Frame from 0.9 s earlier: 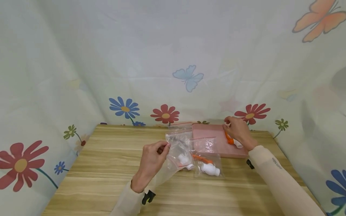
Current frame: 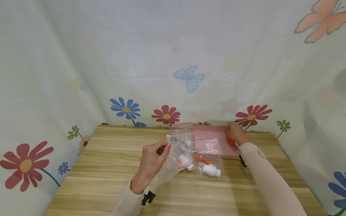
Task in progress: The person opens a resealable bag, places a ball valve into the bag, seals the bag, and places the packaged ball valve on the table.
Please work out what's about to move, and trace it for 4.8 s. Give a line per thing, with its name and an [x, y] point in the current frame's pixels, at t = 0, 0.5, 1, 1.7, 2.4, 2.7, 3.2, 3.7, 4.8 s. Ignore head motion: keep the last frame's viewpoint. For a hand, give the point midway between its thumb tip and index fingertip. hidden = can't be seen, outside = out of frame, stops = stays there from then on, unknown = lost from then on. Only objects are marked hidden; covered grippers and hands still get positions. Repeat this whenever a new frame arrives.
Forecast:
white ball valve with orange handle: [234, 141] hidden hidden [237, 141] [237, 140] [234, 139] [233, 136] [231, 136] [220, 135]
right hand: [229, 132] [227, 134] [224, 134] [228, 131] [237, 132] [237, 131] [236, 128] [234, 128] [225, 129]

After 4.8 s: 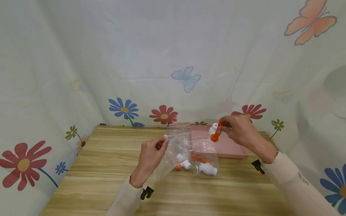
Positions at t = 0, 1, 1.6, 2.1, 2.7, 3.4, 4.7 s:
clear resealable bag: [171, 158] [172, 157] [174, 156] [176, 157] [176, 158] [179, 159] [179, 159]
white ball valve with orange handle: [215, 132] [203, 131] [196, 136] [190, 140] [185, 145] [182, 150] [180, 165]
left hand: [171, 141] [173, 140] [175, 139] [178, 139] [179, 138] stops
right hand: [220, 127] [212, 128] [206, 133] [198, 134] [192, 141] [186, 144] [185, 147]

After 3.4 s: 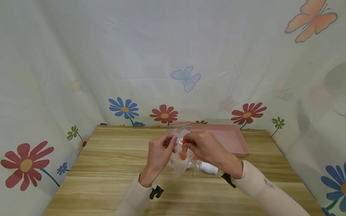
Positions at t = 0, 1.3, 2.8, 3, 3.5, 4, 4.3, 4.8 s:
white ball valve with orange handle: [182, 149] [180, 164] [177, 159] [179, 159] [183, 159] [184, 163] stops
left hand: [180, 137] [180, 138] [175, 136] [173, 136] [169, 134] [170, 133] [182, 135] [189, 138]
right hand: [185, 143] [185, 146] [190, 141] [191, 140] [193, 137] [194, 138] [193, 137] [191, 139]

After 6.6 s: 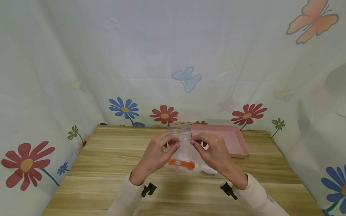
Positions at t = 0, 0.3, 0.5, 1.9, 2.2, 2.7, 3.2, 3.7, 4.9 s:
left hand: [182, 144] [182, 145] [181, 145] [180, 147] [179, 148] [179, 148] [176, 149] [175, 149] [168, 146]
right hand: [193, 142] [193, 142] [192, 142] [195, 142] [197, 141] [198, 142] [200, 141] [201, 140] [203, 139]

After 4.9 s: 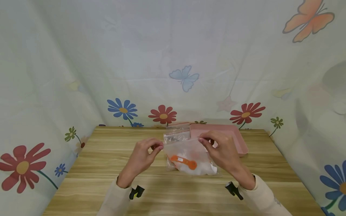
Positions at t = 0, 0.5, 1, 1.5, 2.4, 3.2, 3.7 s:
clear resealable bag: [183, 157] [176, 156] [164, 159] [157, 163] [153, 157] [155, 154] [156, 154]
white ball valve with orange handle: [184, 164] [174, 162] [160, 166] [152, 169] [151, 165] [153, 162] [153, 160]
left hand: [166, 146] [160, 143] [151, 144] [144, 145] [141, 138] [145, 134] [146, 136]
right hand: [201, 139] [197, 142] [187, 146] [178, 149] [171, 137] [172, 134] [172, 135]

